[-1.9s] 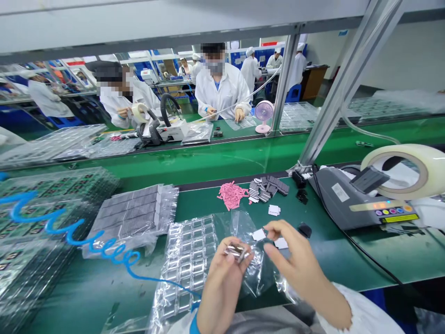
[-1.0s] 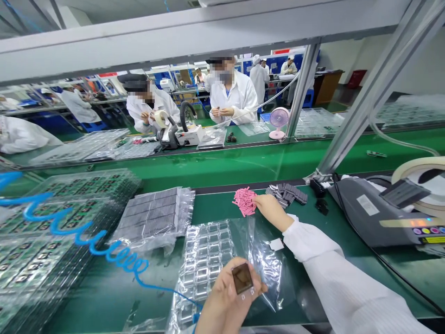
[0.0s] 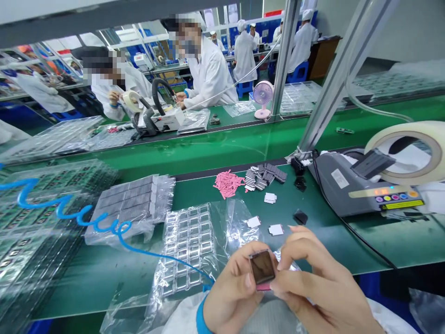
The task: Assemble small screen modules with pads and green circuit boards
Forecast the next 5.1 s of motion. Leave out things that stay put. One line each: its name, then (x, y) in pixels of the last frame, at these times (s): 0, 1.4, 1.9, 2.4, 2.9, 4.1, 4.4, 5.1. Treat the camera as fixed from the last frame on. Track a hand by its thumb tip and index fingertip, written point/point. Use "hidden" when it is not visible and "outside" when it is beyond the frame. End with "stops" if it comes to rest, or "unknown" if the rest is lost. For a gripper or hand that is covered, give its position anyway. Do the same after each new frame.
small screen module: (262, 267) (405, 284) outside (433, 319) (283, 314) (235, 261) (233, 256) (270, 281)
pink rubber strip: (264, 287) hidden hidden hidden outside (239, 273) (237, 267) (278, 294)
white backing pad: hidden hidden hidden hidden hidden hidden (257, 185) (281, 256)
left hand: (253, 278)/(270, 261) (282, 242)/(283, 245) unknown
right hand: (282, 272)/(275, 294) (429, 298)/(413, 300) outside outside (308, 327)/outside (254, 188)/(257, 184) (255, 182)/(258, 180) (286, 250)/(281, 228)

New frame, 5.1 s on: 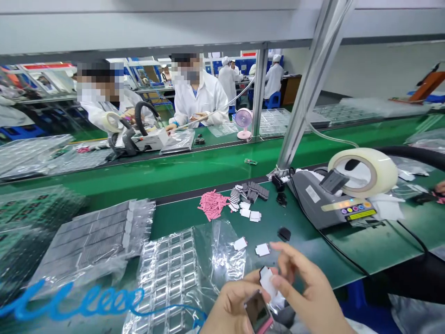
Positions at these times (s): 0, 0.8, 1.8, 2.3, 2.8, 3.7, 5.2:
small screen module: (257, 312) (248, 295) (266, 308) (263, 299) (249, 305) (262, 295) (306, 281)
pink rubber strip: (265, 326) (254, 308) (274, 322) hidden hidden hidden (303, 266)
white backing pad: (268, 281) (262, 274) (288, 268) (266, 292) (251, 299) (264, 292) hidden
left hand: (252, 329)/(266, 305) (241, 304)/(257, 283) (262, 322)/(276, 291) (273, 319)/(269, 277) (254, 319)/(257, 280) (268, 315)/(273, 280) (296, 272)/(298, 275)
right hand: (272, 273)/(266, 250) (286, 286)/(286, 299) (300, 265)/(284, 268) (277, 310)/(266, 296) (268, 333)/(246, 308) (268, 305)/(256, 274) (359, 266)/(357, 268)

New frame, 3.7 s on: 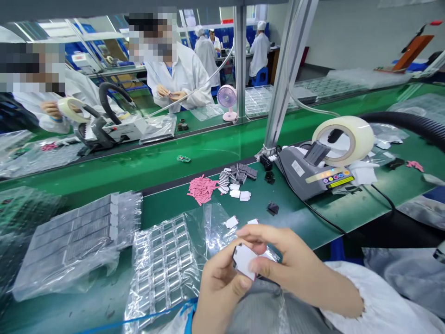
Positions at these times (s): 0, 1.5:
small screen module: (243, 263) (285, 246)
left hand: (249, 279)/(255, 249) (276, 240)/(279, 242)
right hand: (247, 271)/(238, 246) (334, 228)/(333, 230)

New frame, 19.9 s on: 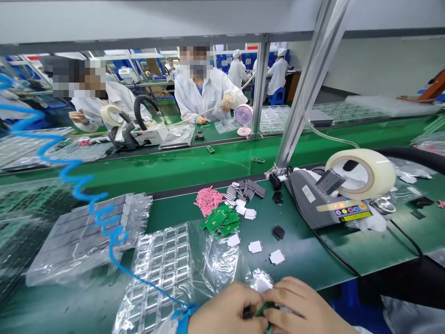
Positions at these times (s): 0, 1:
green circuit board: (266, 312) (250, 270)
left hand: (258, 326)/(251, 329) (228, 249)/(229, 240)
right hand: (274, 322)/(266, 320) (264, 277)/(258, 268)

